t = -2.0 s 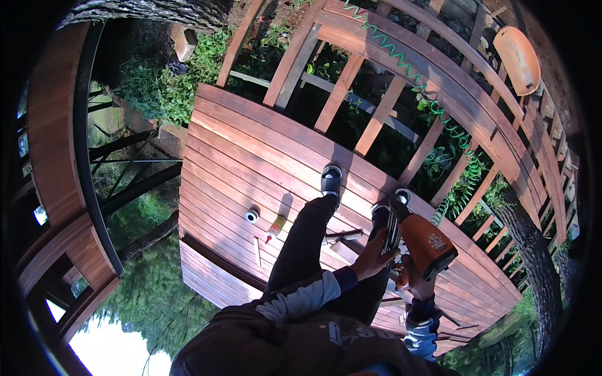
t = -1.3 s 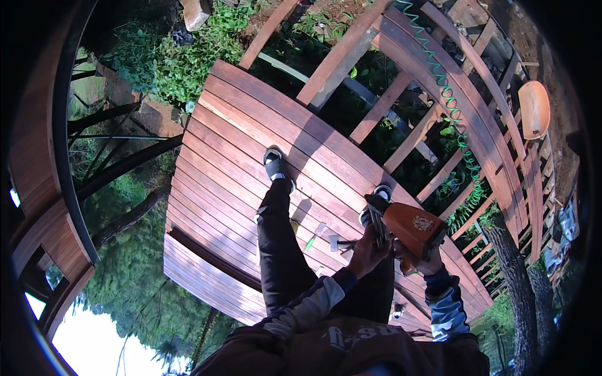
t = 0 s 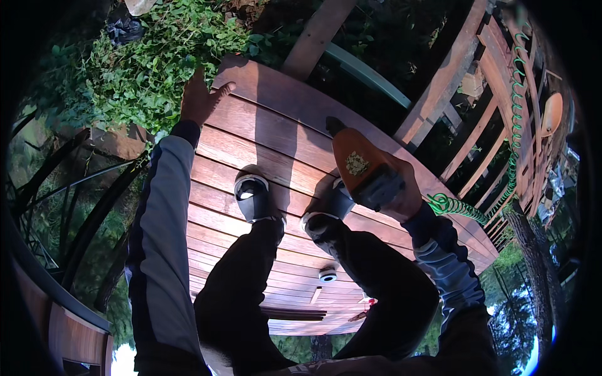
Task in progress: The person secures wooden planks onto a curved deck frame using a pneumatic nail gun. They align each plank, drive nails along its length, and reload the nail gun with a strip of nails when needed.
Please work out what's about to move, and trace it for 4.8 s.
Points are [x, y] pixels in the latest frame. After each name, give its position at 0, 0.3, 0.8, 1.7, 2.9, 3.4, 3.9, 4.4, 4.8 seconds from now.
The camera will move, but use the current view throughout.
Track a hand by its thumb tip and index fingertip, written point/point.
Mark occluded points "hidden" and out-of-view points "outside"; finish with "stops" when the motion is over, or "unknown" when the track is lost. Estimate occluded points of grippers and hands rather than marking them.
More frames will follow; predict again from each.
orange pneumatic nail gun: [364, 169] [346, 138] [326, 88] [317, 78] [323, 73] [303, 107] [297, 106] [306, 113] [309, 113]
left hand: [233, 84]/[202, 63] [247, 79]/[232, 63] [250, 76]/[240, 62] [250, 76]/[238, 63] [253, 72]/[242, 62] stops
right hand: [360, 200]/[361, 152] [346, 162]/[341, 125] [323, 114]/[319, 90] [315, 103]/[311, 77] [318, 100]/[316, 75] [304, 130]/[301, 115] [299, 127]/[296, 115] [312, 138]/[308, 126] [311, 138]/[306, 122]

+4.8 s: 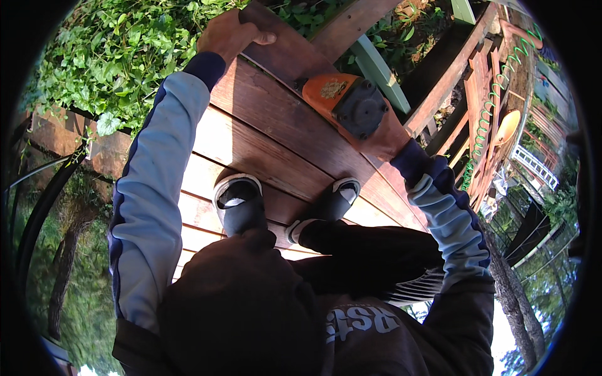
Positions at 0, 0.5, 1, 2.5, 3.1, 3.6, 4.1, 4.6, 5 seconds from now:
orange pneumatic nail gun: [344, 102] [355, 101] [354, 122] [352, 119] [349, 118] [368, 97] [370, 90] [388, 90] [434, 188]
right hand: [342, 132]/[339, 112] [350, 130]/[351, 111] [359, 153]/[358, 135] [355, 145]/[356, 132] [350, 145]/[352, 132] [362, 120]/[364, 104] [363, 115]/[365, 92] [377, 118]/[381, 92] [428, 199]/[436, 177]

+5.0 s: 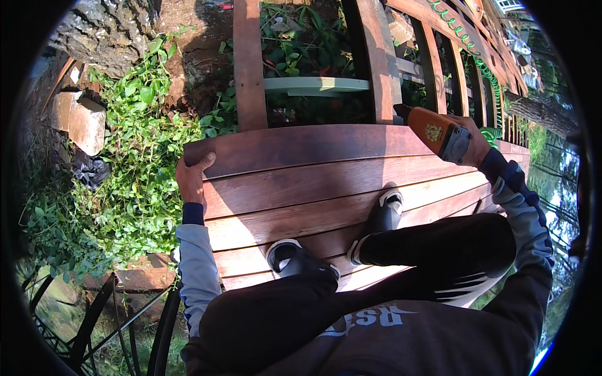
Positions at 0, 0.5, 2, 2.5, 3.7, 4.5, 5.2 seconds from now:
orange pneumatic nail gun: [437, 133] [442, 155] [410, 148] [410, 164] [411, 175] stops
left hand: [214, 155]/[201, 151] [195, 171]/[170, 151] [341, 127]/[313, 135] stops
right hand: [439, 150]/[432, 121] [444, 166]/[439, 149] [421, 165]/[410, 144] [417, 179]/[407, 146] [420, 193]/[407, 159] [415, 189]/[404, 162] [416, 189]/[408, 166]

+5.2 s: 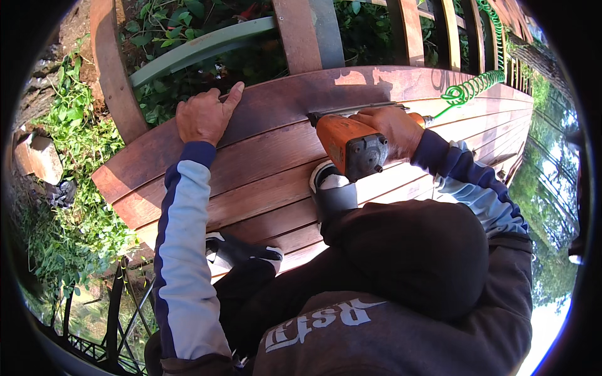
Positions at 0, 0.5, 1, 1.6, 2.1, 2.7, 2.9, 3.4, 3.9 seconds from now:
orange pneumatic nail gun: [350, 143] [360, 121] [360, 104] [362, 103] [363, 102] [367, 102] [366, 106] [368, 137] [365, 140]
right hand: [364, 160]/[350, 127] [386, 148]/[359, 99] [376, 125]/[354, 87] [379, 123]/[361, 90] [383, 123]/[365, 97] [379, 118]/[363, 90] [383, 122]/[366, 96] [387, 155]/[363, 111] [390, 163]/[363, 117]

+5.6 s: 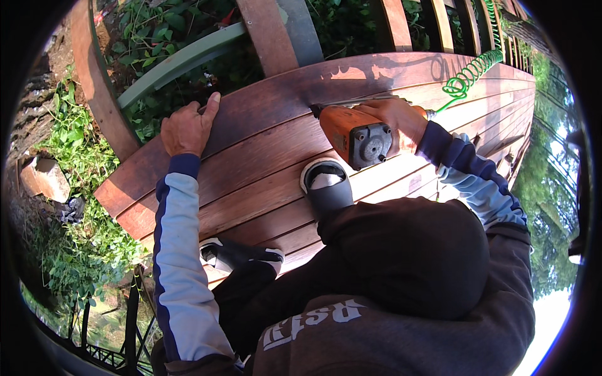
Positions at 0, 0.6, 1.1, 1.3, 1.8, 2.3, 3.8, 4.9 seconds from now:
orange pneumatic nail gun: [355, 134] [347, 104] [441, 132] [450, 121] [429, 123] [426, 118] [426, 118] [427, 94]
left hand: [218, 98]/[197, 114] [218, 95]/[197, 114] [211, 96]/[191, 100] [285, 78]/[267, 59] [348, 82]/[319, 64] [349, 82]/[319, 70] stops
right hand: [376, 149]/[350, 113] [369, 126]/[361, 108] [439, 147]/[445, 117] [443, 134]/[449, 112] [428, 140]/[432, 110] [426, 136]/[429, 105] [429, 136]/[429, 107] [429, 113]/[429, 88]

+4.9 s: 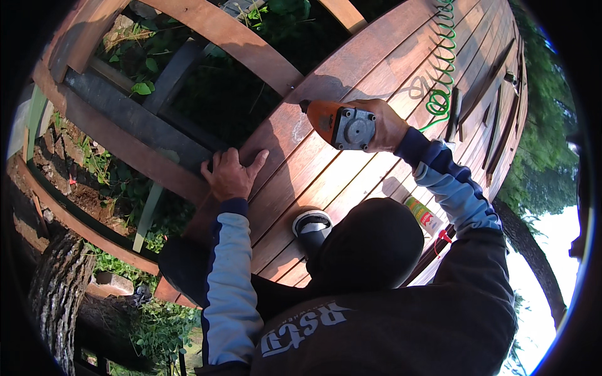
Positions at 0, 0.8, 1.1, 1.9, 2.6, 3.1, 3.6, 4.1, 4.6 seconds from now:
orange pneumatic nail gun: [340, 123] [338, 109] [338, 113] [349, 103] [347, 98] [352, 97] [348, 96] [362, 118] [369, 123]
right hand: [352, 142]/[337, 116] [350, 131]/[340, 112] [347, 135]/[339, 113] [359, 120]/[349, 99] [357, 119]/[355, 105] [359, 116]/[357, 101] [357, 116]/[354, 103] [371, 138]/[371, 124] [376, 141]/[375, 127]

